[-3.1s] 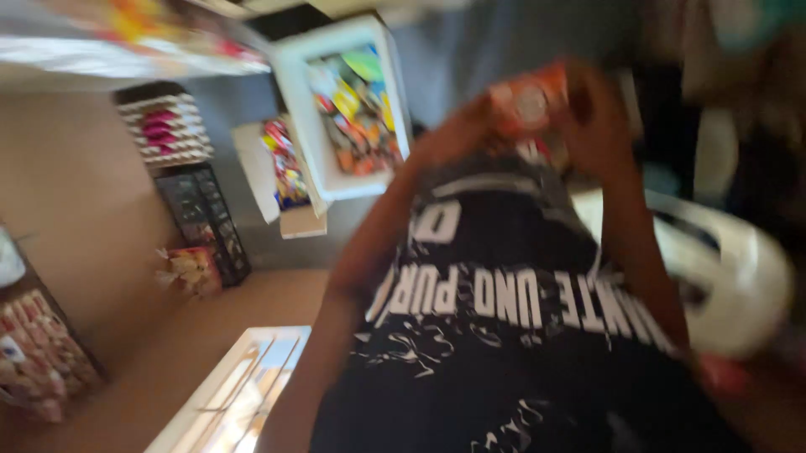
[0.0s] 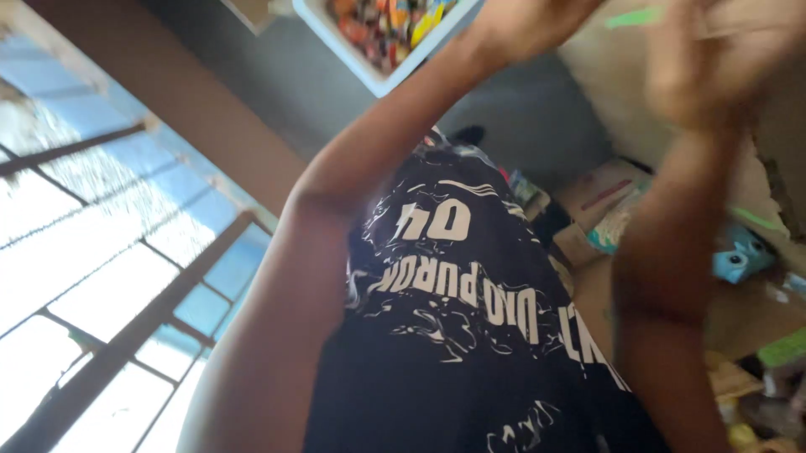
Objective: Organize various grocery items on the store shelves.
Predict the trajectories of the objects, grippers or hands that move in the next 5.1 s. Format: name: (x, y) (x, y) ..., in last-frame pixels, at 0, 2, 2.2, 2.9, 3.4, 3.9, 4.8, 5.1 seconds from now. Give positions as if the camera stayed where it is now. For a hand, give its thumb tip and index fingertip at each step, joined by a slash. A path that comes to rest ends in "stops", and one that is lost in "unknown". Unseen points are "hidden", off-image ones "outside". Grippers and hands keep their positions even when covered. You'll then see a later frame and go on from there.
orange kojic acid soap box: hidden (407, 110) (409, 112) (431, 148) (462, 161) (433, 175) (439, 187) (437, 179)
left hand: (609, 7)/(598, 15) (403, 107)/(399, 105) (405, 113)/(401, 111) (422, 139)/(419, 139) (449, 161)/(451, 152) (427, 152)/(434, 166) (429, 171)/(439, 169) (429, 166)/(437, 167)
right hand: (635, 7)/(650, 1) (403, 111)/(405, 107) (407, 114)/(408, 108) (438, 150)/(442, 138) (476, 157)/(475, 144) (428, 187)/(456, 166) (440, 203)/(456, 194) (441, 201)/(457, 194)

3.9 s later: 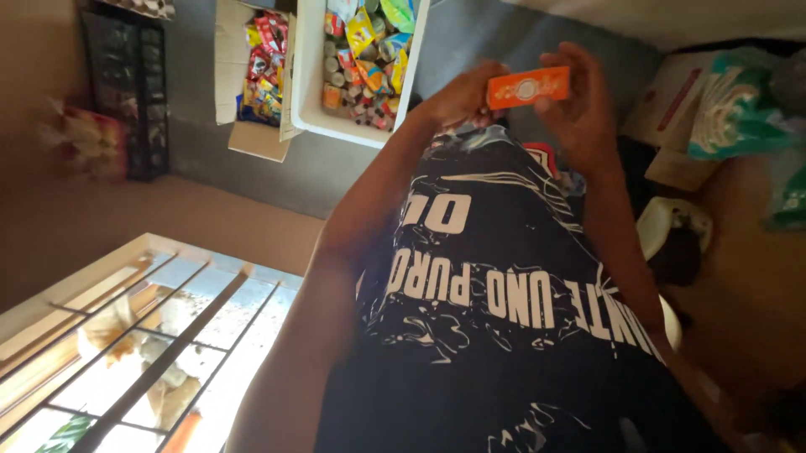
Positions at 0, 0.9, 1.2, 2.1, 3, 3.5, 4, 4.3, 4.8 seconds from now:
orange kojic acid soap box: (529, 88) (546, 98) (538, 88) (558, 103) (555, 100) (551, 114) stops
left hand: (501, 66)/(516, 81) (526, 82)/(530, 76) (522, 77)/(525, 76) (538, 95)/(541, 76) (532, 73)/(540, 72) (537, 90)/(542, 88) (532, 81)/(529, 105) (530, 83)/(532, 106) (534, 87)/(528, 112)
right hand: (539, 102)/(565, 49) (558, 118)/(572, 94) (562, 113)/(578, 91) (585, 114)/(583, 111) (565, 131)/(590, 86) (576, 114)/(576, 106) (562, 126)/(569, 117) (559, 126)/(570, 125) (557, 129)/(566, 119)

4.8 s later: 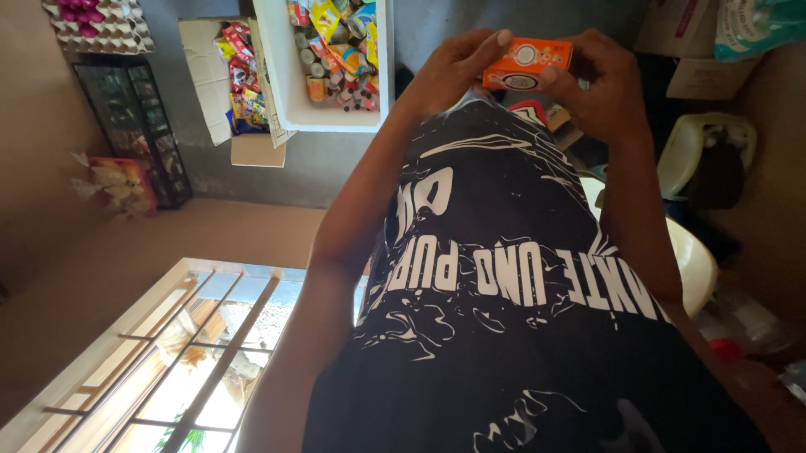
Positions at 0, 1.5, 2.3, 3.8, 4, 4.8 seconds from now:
orange kojic acid soap box: (528, 63) (563, 67) (543, 84) (563, 85) (563, 88) (590, 85)
left hand: (503, 38)/(507, 64) (544, 100)/(513, 92) (518, 47)/(543, 66) (543, 53)/(545, 79) (542, 55)/(545, 79) (570, 89)/(570, 66)
right hand: (542, 75)/(551, 60) (601, 29)/(578, 23) (576, 76)/(570, 56) (591, 84)/(579, 87) (589, 91)/(588, 101) (628, 64)/(623, 60)

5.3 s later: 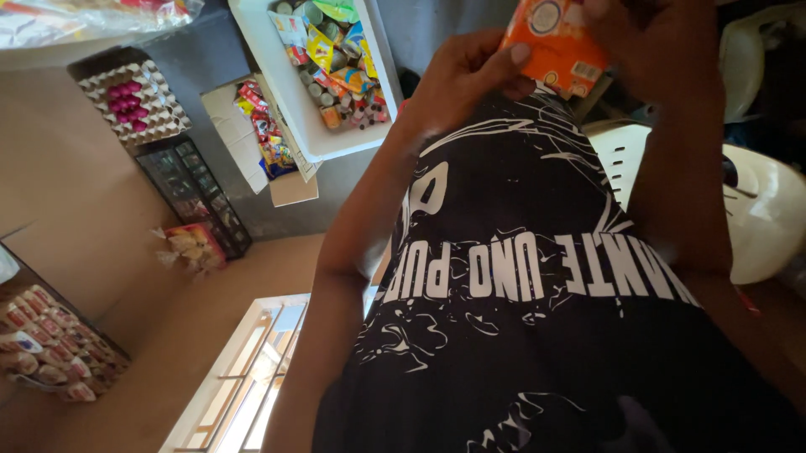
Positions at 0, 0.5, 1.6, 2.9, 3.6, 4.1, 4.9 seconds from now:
orange kojic acid soap box: (558, 42) (557, 31) (556, 22) hidden hidden hidden hidden
left hand: (522, 49)/(535, 56) (515, 48)/(536, 37) (514, 48)/outside unknown
right hand: (608, 17)/(606, 12) (620, 9)/(612, 14) (591, 28)/outside unknown

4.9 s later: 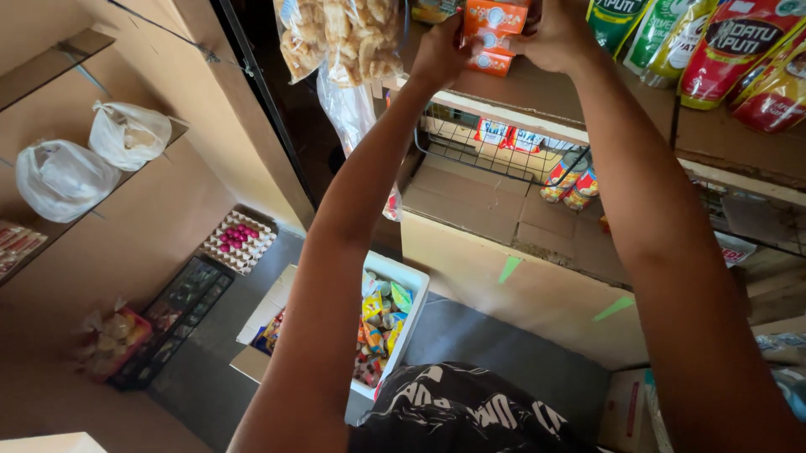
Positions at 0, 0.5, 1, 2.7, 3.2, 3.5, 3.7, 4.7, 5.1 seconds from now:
orange kojic acid soap box: hidden hidden hidden hidden (424, 370) (429, 375) (431, 376) (454, 391) (490, 406)
right hand: (505, 45)/(520, 3) (496, 92)/(505, 75) unknown

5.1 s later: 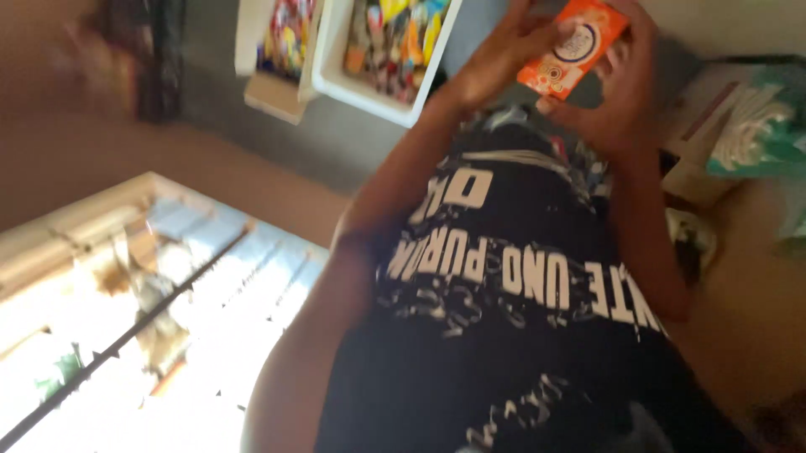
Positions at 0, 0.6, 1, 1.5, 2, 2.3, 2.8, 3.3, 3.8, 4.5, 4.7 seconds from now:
orange kojic acid soap box: (573, 47) (592, 69) (610, 17) (611, 22) (605, 22) (607, 19) (595, 30) (587, 40) (589, 35) (575, 29) (578, 41)
left hand: (558, 40)/(557, 2) (556, 78)/(597, 16) (578, 13)/outside outside outside (574, 38)/outside (565, 37)/outside (584, 22)/(583, 9) outside (562, 38)/outside (561, 53)/outside
right hand: (537, 119)/(592, 23) (579, 121)/(648, 30) (589, 77)/(660, 16) (553, 92)/(652, 4) (581, 78)/outside (581, 69)/(661, 1) (579, 80)/(645, 11) (617, 63)/(603, 37) (616, 48)/(596, 42) (569, 73)/(622, 10) (609, 46)/(620, 5)

